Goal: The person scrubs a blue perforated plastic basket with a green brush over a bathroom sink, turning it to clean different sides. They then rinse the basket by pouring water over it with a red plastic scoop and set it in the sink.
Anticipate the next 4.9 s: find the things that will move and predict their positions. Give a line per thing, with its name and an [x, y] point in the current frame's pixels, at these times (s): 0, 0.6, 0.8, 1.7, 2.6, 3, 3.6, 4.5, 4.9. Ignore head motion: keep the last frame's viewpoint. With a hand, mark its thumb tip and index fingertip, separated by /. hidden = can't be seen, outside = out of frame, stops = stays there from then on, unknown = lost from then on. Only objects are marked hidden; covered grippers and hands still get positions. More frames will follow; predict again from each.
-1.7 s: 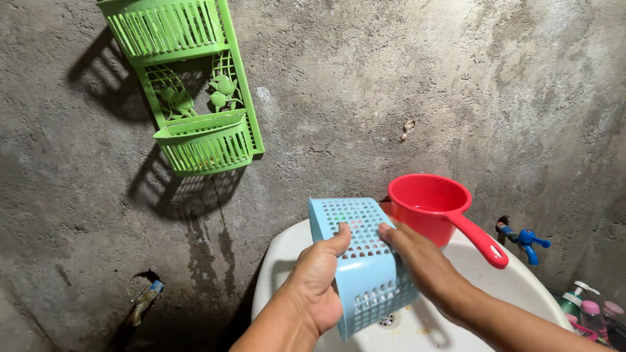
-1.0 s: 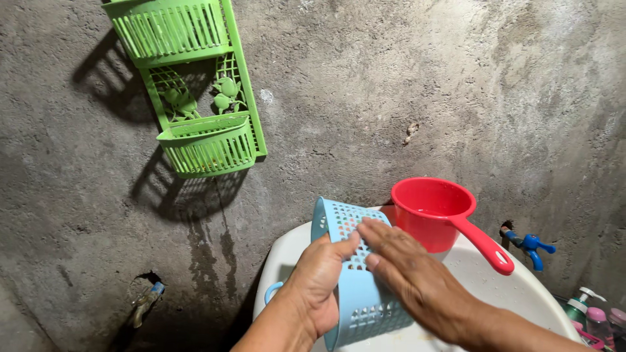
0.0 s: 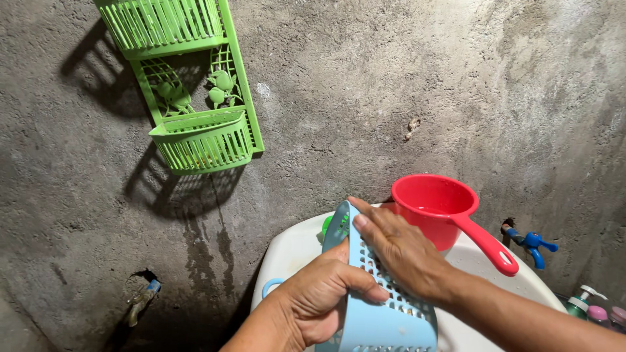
light blue perforated plastic basket with hook: [381, 288] [378, 292] [378, 284] [379, 281] [381, 294] [385, 280] [382, 283] [386, 278] [378, 276]
left hand: [381, 292]/[402, 244] [375, 295]/[395, 244] [379, 288]/[399, 240] [378, 295]/[397, 231] [394, 269]/[402, 254] [404, 287]/[404, 275] [402, 285]/[411, 262] [405, 287]/[408, 272] [397, 267]/[402, 250]
right hand: [359, 220]/[355, 201] [355, 239]/[351, 204] [359, 207]/[358, 195] [371, 202]/[371, 203] [380, 218]/[368, 221] [385, 201]/[376, 225] [398, 218]/[390, 194] [398, 205]/[392, 236] [392, 222]/[385, 199]

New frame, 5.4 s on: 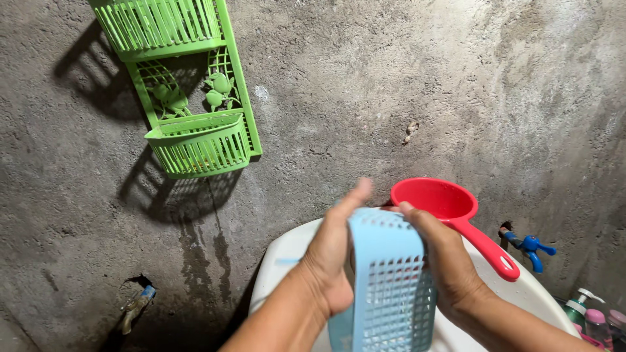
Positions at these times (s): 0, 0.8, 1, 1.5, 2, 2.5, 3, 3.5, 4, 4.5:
light blue perforated plastic basket with hook: [386, 282] [389, 290] [396, 279] [392, 277] [399, 287] [399, 285] [401, 290] [390, 269] [403, 284] [374, 281]
left hand: [387, 224]/[403, 224] [414, 292]/[421, 262] [413, 285]/[418, 264] [414, 289]/[415, 270] [413, 289]/[418, 262] [415, 293]/[416, 267] [406, 297]/[409, 276] [398, 277]/[400, 258] [412, 312]/[421, 290] [389, 285]/[400, 248]
right hand: [410, 211]/[385, 221] [371, 218]/[396, 257] [391, 217]/[408, 264] [382, 216]/[391, 249] [370, 224]/[369, 246] [373, 234]/[373, 239] [384, 234]/[381, 265] [392, 220]/[389, 255] [402, 247]/[374, 265] [377, 234]/[362, 252]

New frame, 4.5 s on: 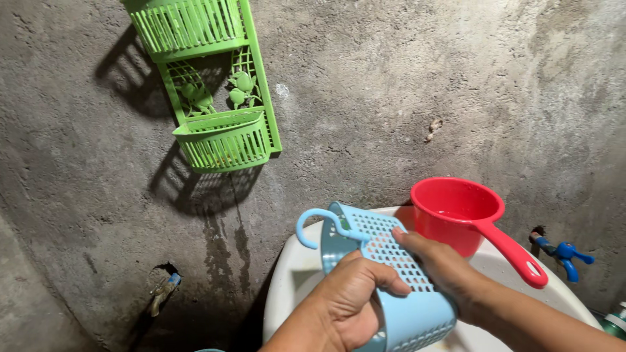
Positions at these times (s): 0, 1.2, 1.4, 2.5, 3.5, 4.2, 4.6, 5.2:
light blue perforated plastic basket with hook: [391, 280] [393, 302] [393, 301] [392, 306] [390, 298] [348, 278] [355, 275] [376, 285]
left hand: [405, 285]/[419, 248] [391, 303]/[402, 277] [390, 308]/[405, 278] [396, 296]/[401, 260] [391, 279]/[393, 248] [326, 239]/[336, 232] [335, 237]/[348, 233] [360, 238]/[369, 237]
right hand: [396, 233]/[380, 250] [365, 243]/[358, 219] [369, 250]/[359, 217] [387, 231]/[383, 249] [417, 256]/[389, 265] [379, 251]/[370, 234] [385, 229]/[361, 232] [370, 228]/[374, 205]

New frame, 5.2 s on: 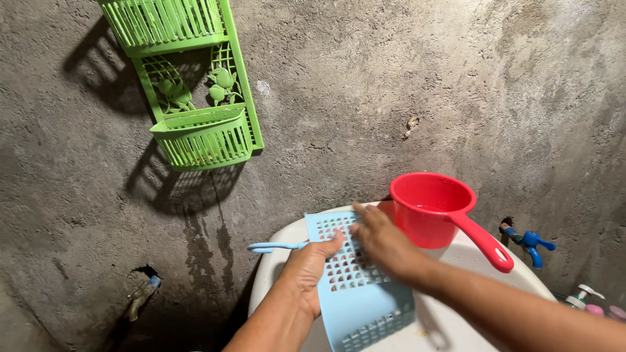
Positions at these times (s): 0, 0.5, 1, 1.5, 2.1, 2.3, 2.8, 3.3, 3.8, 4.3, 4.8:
light blue perforated plastic basket with hook: [358, 278] [360, 283] [367, 287] [384, 293] [386, 299] [386, 295] [379, 278] [374, 284] [371, 281] stops
left hand: [342, 233]/[351, 231] [348, 231]/[359, 232] [353, 237]/[362, 241] [386, 272]/[390, 267] [388, 282]/[395, 271] [394, 283]/[398, 271] [394, 289]/[397, 268] [314, 206]/[350, 223] [393, 273]/[407, 243] [386, 276]/[401, 238] [408, 306]/[407, 292]
right hand: [352, 223]/[355, 201] [350, 243]/[348, 214] [353, 238]/[350, 214] [372, 221]/[369, 249] [366, 218]/[360, 253] [377, 233]/[364, 262] [392, 232]/[363, 250] [379, 247]/[361, 232] [367, 221]/[370, 232] [380, 224]/[368, 219] [392, 223]/[376, 238]

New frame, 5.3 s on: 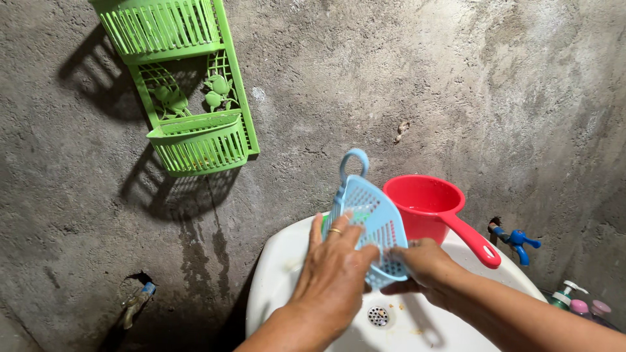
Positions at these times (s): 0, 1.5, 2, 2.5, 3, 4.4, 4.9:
light blue perforated plastic basket with hook: [370, 233] [356, 214] [358, 216] [365, 218] [373, 214] [360, 211] [363, 206]
left hand: [364, 276]/[375, 254] [308, 198]/[276, 206] [306, 198]/[277, 202] [312, 194]/[275, 195] [318, 187]/[284, 192] [340, 196]/[337, 208] [344, 193]/[333, 197]
right hand: [387, 250]/[382, 258] [323, 252]/[318, 260] [338, 251]/[336, 243] [347, 254]/[336, 244] [333, 251]/[321, 248] [366, 299]/[363, 285] [348, 317]/[323, 272]

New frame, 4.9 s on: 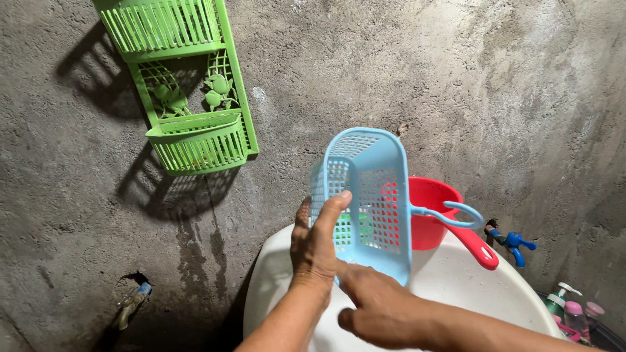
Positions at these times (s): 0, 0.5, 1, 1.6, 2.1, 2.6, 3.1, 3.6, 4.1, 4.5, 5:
light blue perforated plastic basket with hook: [362, 207] [367, 213] [353, 215] [369, 214] [365, 220] [354, 225] [358, 232] [348, 241] [349, 219] [371, 228] [364, 222]
left hand: [344, 194]/[332, 198] [349, 195]/[345, 200] [345, 190]/[333, 210] [343, 193]/[297, 199] [321, 192]/[277, 200] [314, 204]/[271, 199] [312, 205]/[276, 204] [300, 213]/[272, 216] [300, 196]/[275, 197] [323, 202]/[289, 204] [317, 187]/[327, 207]
right hand: [346, 318]/[322, 272] [357, 321]/[342, 269] [374, 292]/[352, 276] [316, 262]/[313, 248] [344, 291]/[351, 248] [314, 316]/[311, 259] [290, 322]/[308, 278] [302, 325]/[327, 287] [322, 298]/[336, 261] [326, 309]/[338, 259] [390, 284]/[378, 276]

